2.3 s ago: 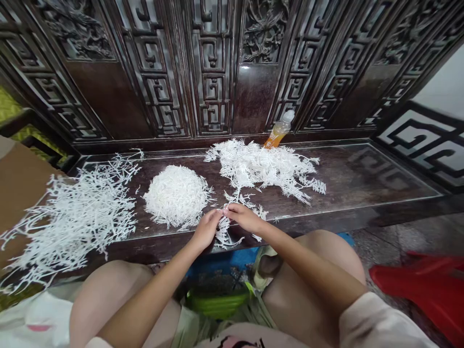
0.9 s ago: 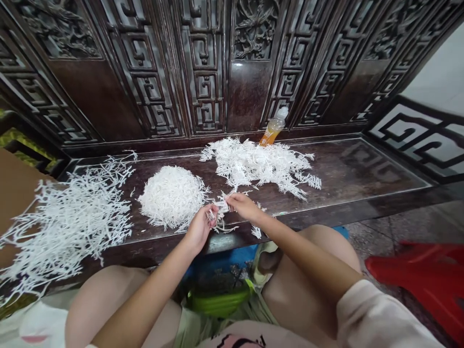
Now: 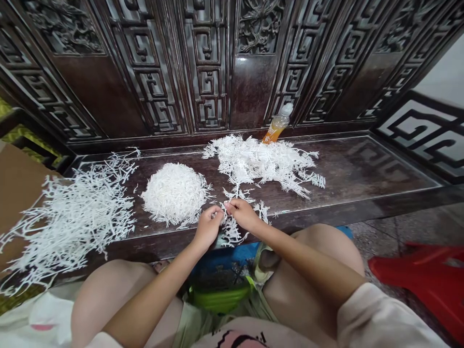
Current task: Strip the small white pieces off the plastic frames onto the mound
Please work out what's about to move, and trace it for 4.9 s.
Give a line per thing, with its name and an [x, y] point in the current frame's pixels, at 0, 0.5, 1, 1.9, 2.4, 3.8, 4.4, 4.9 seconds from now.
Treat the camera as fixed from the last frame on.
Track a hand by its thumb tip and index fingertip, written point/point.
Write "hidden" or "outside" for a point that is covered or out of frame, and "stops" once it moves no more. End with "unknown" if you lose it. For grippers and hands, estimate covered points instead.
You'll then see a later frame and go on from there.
white plastic branched frame: [234, 222] [235, 220] [246, 205] [235, 222] [236, 220] [237, 216] [245, 206] [239, 220]
left hand: [222, 212]/[224, 216] [225, 210]/[226, 218] [211, 212]/[211, 218] [226, 213]/[226, 222] [227, 213]/[227, 223] [227, 212]/[230, 220] [239, 227]/[233, 241] [219, 210]/[224, 216]
right hand: [225, 203]/[230, 214] [223, 205]/[229, 216] [241, 185]/[246, 196] [223, 206]/[230, 216] [222, 206]/[228, 217] [223, 203]/[230, 214] [242, 187]/[247, 196] [227, 200]/[237, 210]

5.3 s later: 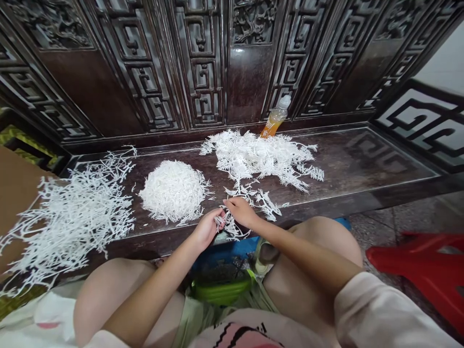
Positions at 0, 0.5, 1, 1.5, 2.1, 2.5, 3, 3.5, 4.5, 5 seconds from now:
white plastic branched frame: [239, 213] [241, 213] [247, 205] [244, 206] [244, 207] [244, 205] [240, 211] [236, 206] [236, 203] [241, 198]
left hand: [223, 208]/[224, 215] [226, 210]/[224, 222] [177, 176]/[181, 188] [157, 164]/[168, 165] [158, 170]/[161, 175] [228, 210]/[229, 208] [226, 207]/[226, 209] [226, 204]/[222, 211] [226, 199]/[221, 213] [214, 194]/[211, 207]
right hand: [224, 199]/[233, 210] [226, 201]/[232, 212] [241, 181]/[246, 192] [232, 188]/[238, 199] [231, 189]/[235, 201] [226, 189]/[229, 203] [226, 190]/[227, 202] [227, 188]/[228, 200] [239, 181]/[238, 193] [244, 172]/[246, 183]

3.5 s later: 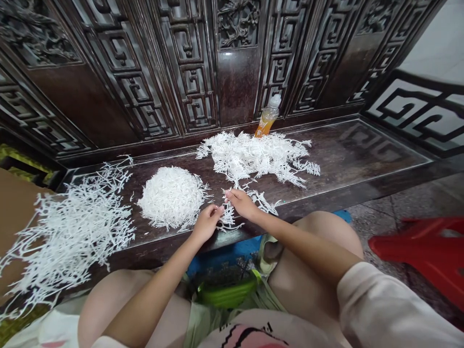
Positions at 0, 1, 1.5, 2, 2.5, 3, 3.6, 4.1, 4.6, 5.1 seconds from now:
white plastic branched frame: [235, 208] [235, 204] [240, 199] [239, 202] [235, 209] [235, 207] [239, 204] [244, 201] [230, 205] [230, 210]
left hand: [224, 207]/[222, 214] [224, 201]/[221, 216] [211, 197]/[210, 210] [164, 181]/[162, 181] [225, 210]/[226, 211] [229, 208]/[225, 222] [235, 208]/[231, 223] [241, 219]/[233, 235] unknown
right hand: [225, 191]/[226, 202] [236, 183]/[236, 194] [240, 173]/[243, 183] [238, 180]/[242, 189] [228, 186]/[233, 199] [233, 183]/[237, 196] [243, 177]/[243, 190] unknown

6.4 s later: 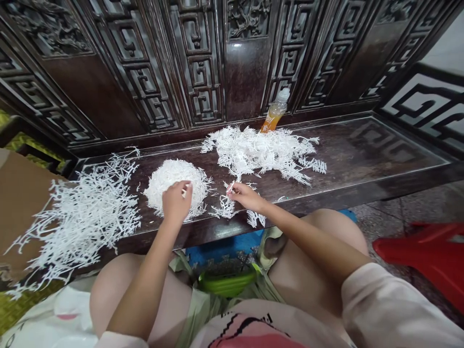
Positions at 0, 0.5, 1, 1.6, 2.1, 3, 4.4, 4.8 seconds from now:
left hand: [192, 186]/[192, 184] [224, 206]/[223, 207] [222, 203]/[223, 204] [178, 183]/[173, 179] [223, 206]/[223, 198] [213, 195]/[214, 199] [222, 199]/[222, 207] [224, 205]/[222, 208]
right hand: [230, 196]/[228, 194] [227, 201]/[225, 199] [228, 197]/[227, 196] [226, 195]/[228, 193] [226, 194]/[229, 195] [243, 182]/[240, 172] [222, 206]/[221, 214] [224, 207]/[228, 214]

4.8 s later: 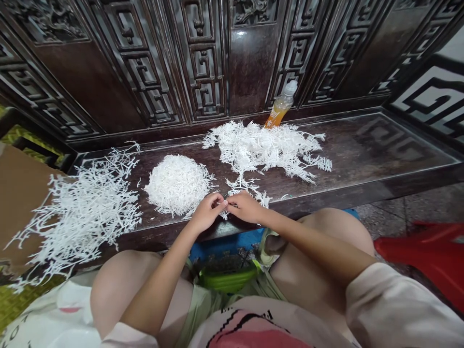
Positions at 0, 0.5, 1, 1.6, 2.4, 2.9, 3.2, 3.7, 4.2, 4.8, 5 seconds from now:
left hand: [227, 202]/[225, 206] [222, 205]/[220, 211] [214, 201]/[218, 201] [227, 204]/[224, 211] [216, 200]/[211, 204] [219, 196]/[222, 198] [225, 196]/[224, 202] [230, 199]/[227, 202] [227, 202]/[225, 208] [225, 204]/[222, 210] [222, 204]/[219, 208]
right hand: [226, 205]/[230, 212] [224, 210]/[229, 213] [227, 208]/[227, 215] [227, 208]/[231, 215] [236, 204]/[244, 208] [232, 198]/[236, 205] [229, 204]/[232, 210] [228, 199]/[232, 206] [228, 202]/[230, 209] [228, 203]/[232, 210] [227, 206]/[232, 211]

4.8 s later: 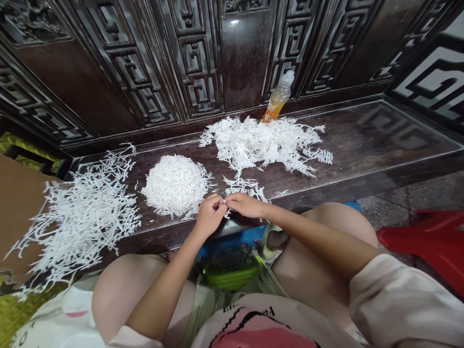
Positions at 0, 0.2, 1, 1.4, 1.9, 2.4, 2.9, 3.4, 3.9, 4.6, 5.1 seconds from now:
left hand: [223, 204]/[221, 211] [220, 205]/[217, 209] [223, 198]/[225, 204] [226, 201]/[225, 201] [224, 198]/[225, 206] [225, 206]/[224, 207] [223, 204]/[221, 207] [225, 200]/[226, 201] [225, 206]/[225, 206] [210, 199]/[206, 205] [222, 199]/[225, 205]
right hand: [226, 203]/[231, 210] [225, 206]/[231, 211] [227, 196]/[231, 203] [227, 196]/[229, 203] [227, 199]/[228, 207] [227, 204]/[229, 210] [229, 199]/[231, 205] [229, 200]/[229, 206] [229, 204]/[231, 210] [238, 188]/[244, 190] [228, 200]/[230, 206]

